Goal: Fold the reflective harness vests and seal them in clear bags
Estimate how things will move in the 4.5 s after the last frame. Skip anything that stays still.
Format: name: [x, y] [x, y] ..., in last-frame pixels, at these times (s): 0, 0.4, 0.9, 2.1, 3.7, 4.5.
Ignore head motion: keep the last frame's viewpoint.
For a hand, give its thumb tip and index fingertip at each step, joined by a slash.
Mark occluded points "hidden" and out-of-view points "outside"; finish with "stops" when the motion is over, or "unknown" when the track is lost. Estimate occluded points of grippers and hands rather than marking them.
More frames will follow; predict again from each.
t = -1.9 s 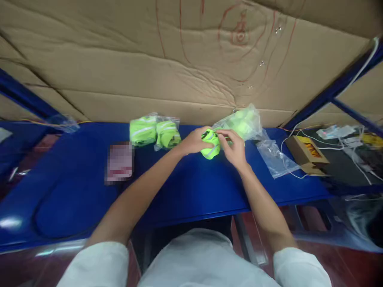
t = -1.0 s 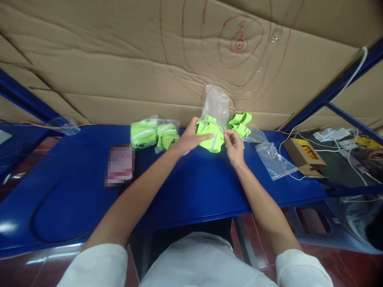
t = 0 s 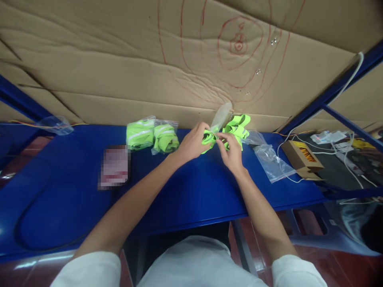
neon reflective harness vest: [209, 139] [211, 144] [210, 145] [214, 147] [207, 145] [227, 140]
clear plastic bag: [221, 118] [224, 126] [227, 129] [218, 129] [202, 123] hidden
left hand: [208, 143]/[209, 131] [211, 150]/[210, 137] [213, 147]/[215, 140] [213, 154]/[216, 139] [209, 134]/[208, 131] unknown
right hand: [220, 139]/[218, 135] [213, 141]/[217, 141] [216, 140]/[216, 141] [208, 147]/[212, 138] [211, 140]/[217, 135] [235, 133]/[228, 129]

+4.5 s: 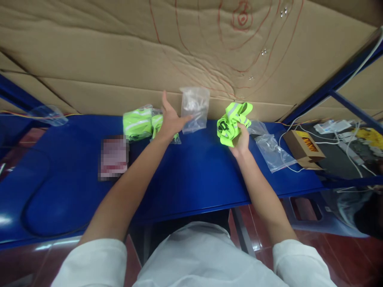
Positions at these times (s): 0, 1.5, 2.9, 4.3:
neon reflective harness vest: [228, 130] [201, 109] [189, 129] [196, 119]
right hand: [236, 122]/[229, 118] [210, 95]/[210, 94] [186, 104]/[188, 80] [238, 113]/[242, 113]

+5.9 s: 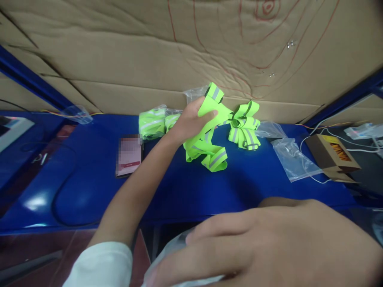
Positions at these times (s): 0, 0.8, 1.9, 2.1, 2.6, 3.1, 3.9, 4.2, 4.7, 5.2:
neon reflective harness vest: [208, 128] [208, 127] [208, 132] [208, 133] [208, 137] [208, 138] [202, 124] [203, 127] [204, 133] [206, 132]
left hand: [220, 112]/[215, 108] [219, 111]/[213, 106] [219, 118]/[218, 112] [221, 121]/[218, 114] [222, 122]/[219, 117] [223, 124]/[223, 118] [207, 120]/[207, 105] [201, 111]/[196, 79] [207, 107]/[208, 98] [196, 110]/[199, 98]

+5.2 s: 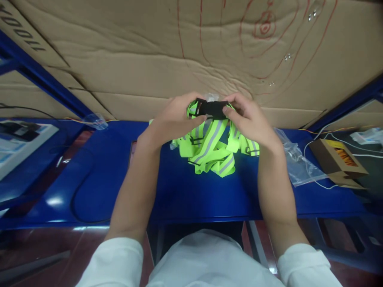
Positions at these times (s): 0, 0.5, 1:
left hand: [202, 117]/[205, 107] [208, 119]/[205, 104] [196, 87]/[190, 86]
right hand: [221, 109]/[219, 107] [234, 105]/[231, 111] [244, 109]/[241, 103]

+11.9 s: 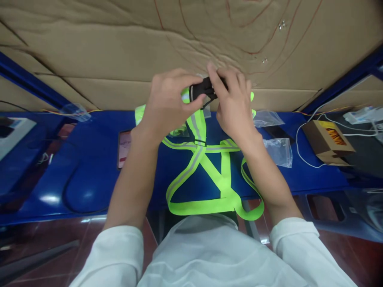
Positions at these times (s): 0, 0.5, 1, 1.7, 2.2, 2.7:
left hand: [204, 96]/[205, 84] [200, 97]/[200, 86] [201, 105]/[202, 97] [204, 108]/[206, 101] [199, 111]/[203, 104] [202, 102]/[202, 84]
right hand: [226, 96]/[209, 64] [224, 97]/[209, 71] [217, 102]/[202, 77] [217, 108]/[210, 82] [206, 116]/[197, 84] [206, 120]/[200, 84]

